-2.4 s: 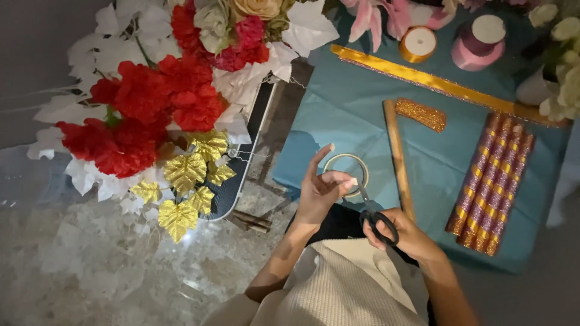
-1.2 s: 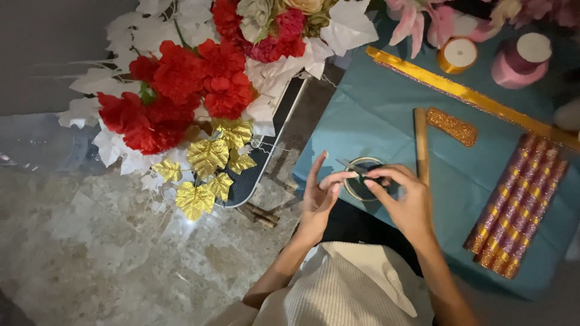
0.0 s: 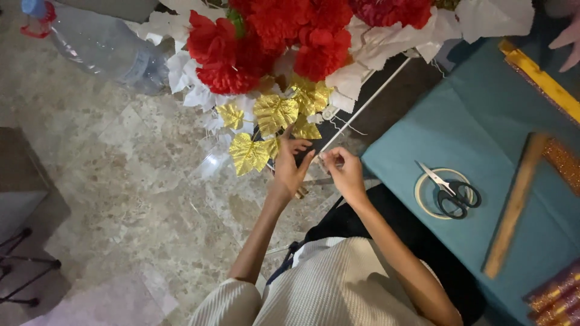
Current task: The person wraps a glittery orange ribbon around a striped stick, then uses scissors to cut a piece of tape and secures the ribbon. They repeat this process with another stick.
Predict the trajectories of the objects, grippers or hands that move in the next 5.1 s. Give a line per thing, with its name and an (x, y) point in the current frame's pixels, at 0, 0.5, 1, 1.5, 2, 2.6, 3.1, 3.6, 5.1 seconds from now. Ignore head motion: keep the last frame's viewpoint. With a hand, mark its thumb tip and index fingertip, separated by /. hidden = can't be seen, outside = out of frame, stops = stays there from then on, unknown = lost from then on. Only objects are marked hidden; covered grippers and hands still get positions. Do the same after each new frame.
black-handled scissors: (448, 189) (448, 189) (448, 189) (448, 189) (448, 189) (448, 189) (448, 189) (448, 189) (534, 255)
small piece of tape: (318, 158) (317, 155) (317, 156) (324, 152) (332, 147) (320, 152) (323, 150) (322, 150) hidden
left hand: (312, 151)/(291, 124) (308, 150)/(289, 124) (305, 149)/(295, 125) (312, 153)/(325, 135) (323, 162)/(335, 143) (305, 151)/(313, 141) (302, 157)/(321, 145) (303, 164)/(322, 149) (452, 223)/(473, 171)
right hand: (321, 155)/(325, 159) (318, 152)/(323, 156) (318, 152)/(325, 156) (341, 154)/(338, 155) (334, 147)/(335, 152) (326, 151)/(326, 154) (324, 150)/(326, 155) (322, 149)/(327, 159) (512, 248)/(526, 255)

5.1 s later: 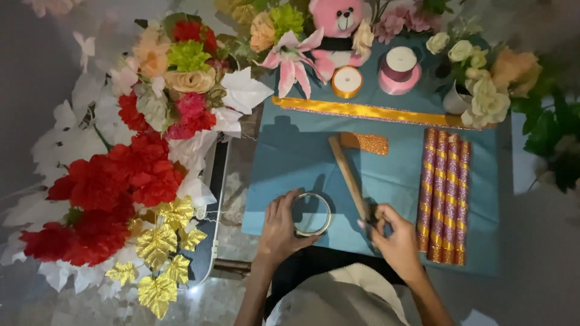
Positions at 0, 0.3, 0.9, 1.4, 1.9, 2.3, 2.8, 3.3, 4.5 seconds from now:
black-handled scissors: (373, 220) (372, 223) (357, 251) (359, 254) (355, 253) (404, 230) (400, 211) (397, 210) (392, 209)
roll of cream tape: (310, 214) (329, 222) (347, 223) (348, 223) (343, 228) (346, 205) (345, 212) (346, 218) (345, 217)
left hand: (321, 234)/(299, 192) (335, 251)/(313, 196) (336, 223)/(333, 211) (332, 211)/(331, 208) (329, 200)/(328, 204) (341, 195)/(341, 197) (344, 193)/(347, 196) (352, 202)/(352, 207) (338, 200)/(346, 192)
right hand: (360, 225)/(371, 224) (355, 229)/(354, 220) (355, 248)/(348, 244) (348, 252)/(348, 248) (354, 255)/(349, 255) (395, 243)/(406, 231) (406, 231)/(403, 203) (405, 230)/(412, 231) (400, 227)/(402, 224)

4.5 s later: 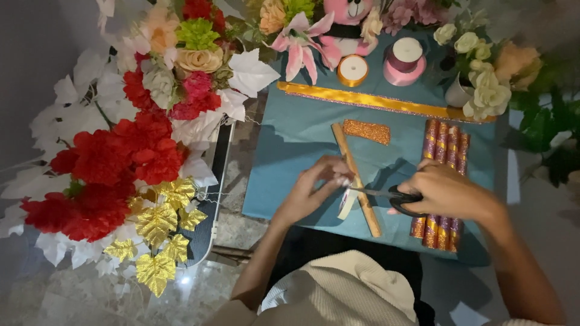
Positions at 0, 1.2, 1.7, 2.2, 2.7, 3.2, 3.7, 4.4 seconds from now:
black-handled scissors: (392, 195) (400, 198) (389, 194) (390, 196) (389, 194) (389, 196) (405, 198) (385, 197)
left hand: (343, 180)/(351, 173) (343, 200)/(354, 192) (344, 203)/(357, 189) (343, 200)/(353, 188) (320, 206)/(341, 198) (345, 214)/(356, 206) (340, 210)/(351, 202) (336, 208)/(351, 199)
right hand: (400, 211)/(401, 209) (399, 222)/(405, 212) (395, 209)/(391, 186) (401, 214)/(396, 194) (401, 211)/(396, 194) (397, 212)/(395, 196) (400, 205)/(407, 186) (391, 214)/(394, 192)

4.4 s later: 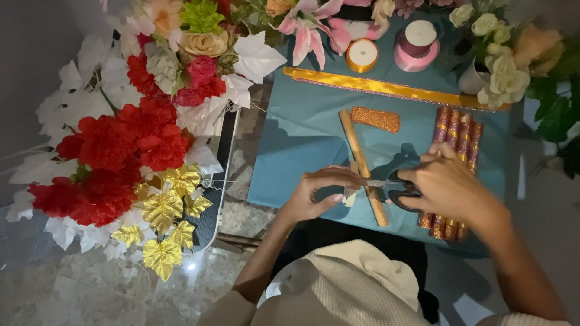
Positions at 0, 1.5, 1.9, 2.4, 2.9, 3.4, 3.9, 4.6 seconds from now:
black-handled scissors: (393, 187) (371, 187) (351, 164) (325, 163) stops
roll of cream tape: (352, 187) (339, 187) (328, 185) (316, 177) stops
small piece of tape: hidden (343, 204) (325, 192) (323, 192) (320, 193) (327, 200) (285, 198) (220, 205)
left hand: (344, 197)/(359, 188) (347, 202)/(312, 150) (325, 189)/(276, 156) (307, 172)/(278, 147) (320, 189)/(288, 152) (328, 204)/(284, 146) (254, 199)/(196, 169) (197, 208)/(149, 203)
right hand: (399, 204)/(402, 181) (378, 203)/(392, 195) (348, 183)/(361, 170) (333, 177)/(340, 166) (329, 183)/(323, 187) (329, 201)/(330, 205) (286, 198)/(285, 196) (224, 202)/(222, 202)

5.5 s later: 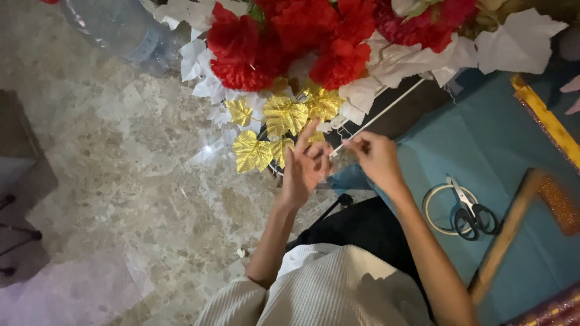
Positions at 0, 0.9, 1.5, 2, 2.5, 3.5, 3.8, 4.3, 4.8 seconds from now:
small piece of tape: (343, 144) (347, 154) (341, 145) (343, 146) (345, 169) (347, 153) (317, 171) stops
left hand: (282, 148)/(317, 120) (308, 144)/(294, 117) (341, 141)/(311, 103) (341, 142)/(312, 104) (284, 159)/(339, 169) (271, 158)/(319, 151) (318, 151)/(304, 133) (320, 162)/(307, 129) (319, 167)/(306, 131)
right hand: (345, 144)/(349, 151) (348, 155)/(350, 154) (343, 148)/(346, 149) (349, 147)/(353, 149) (349, 168)/(345, 171) (346, 154)/(347, 153) (320, 176)/(319, 176) stops

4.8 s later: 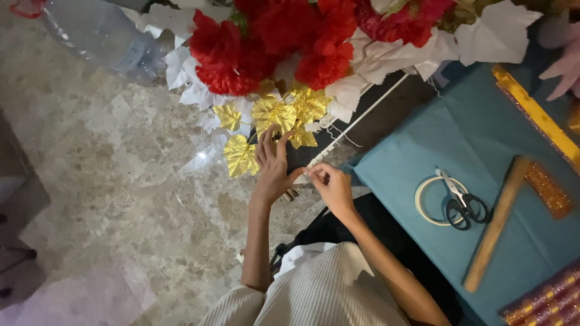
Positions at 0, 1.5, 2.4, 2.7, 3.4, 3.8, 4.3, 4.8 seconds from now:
black-handled scissors: (460, 199) (487, 246) (495, 288) (485, 283) (446, 278) (452, 290) (460, 278) (476, 264)
roll of cream tape: (441, 200) (450, 205) (493, 251) (498, 254) (478, 262) (486, 268) (492, 264) (512, 255)
left hand: (309, 167)/(293, 132) (428, 185)/(426, 188) (503, 220)/(507, 219) (513, 228)/(513, 224) (526, 243)/(516, 253) (516, 252)/(512, 251) (540, 257)/(540, 249) (559, 279)/(555, 271)
right hand: (311, 176)/(311, 174) (468, 247)/(482, 242) (471, 274)/(472, 266) (458, 271)/(476, 268) (443, 274)/(434, 268) (454, 274)/(453, 275) (438, 263)/(444, 256) (453, 246)/(469, 240)

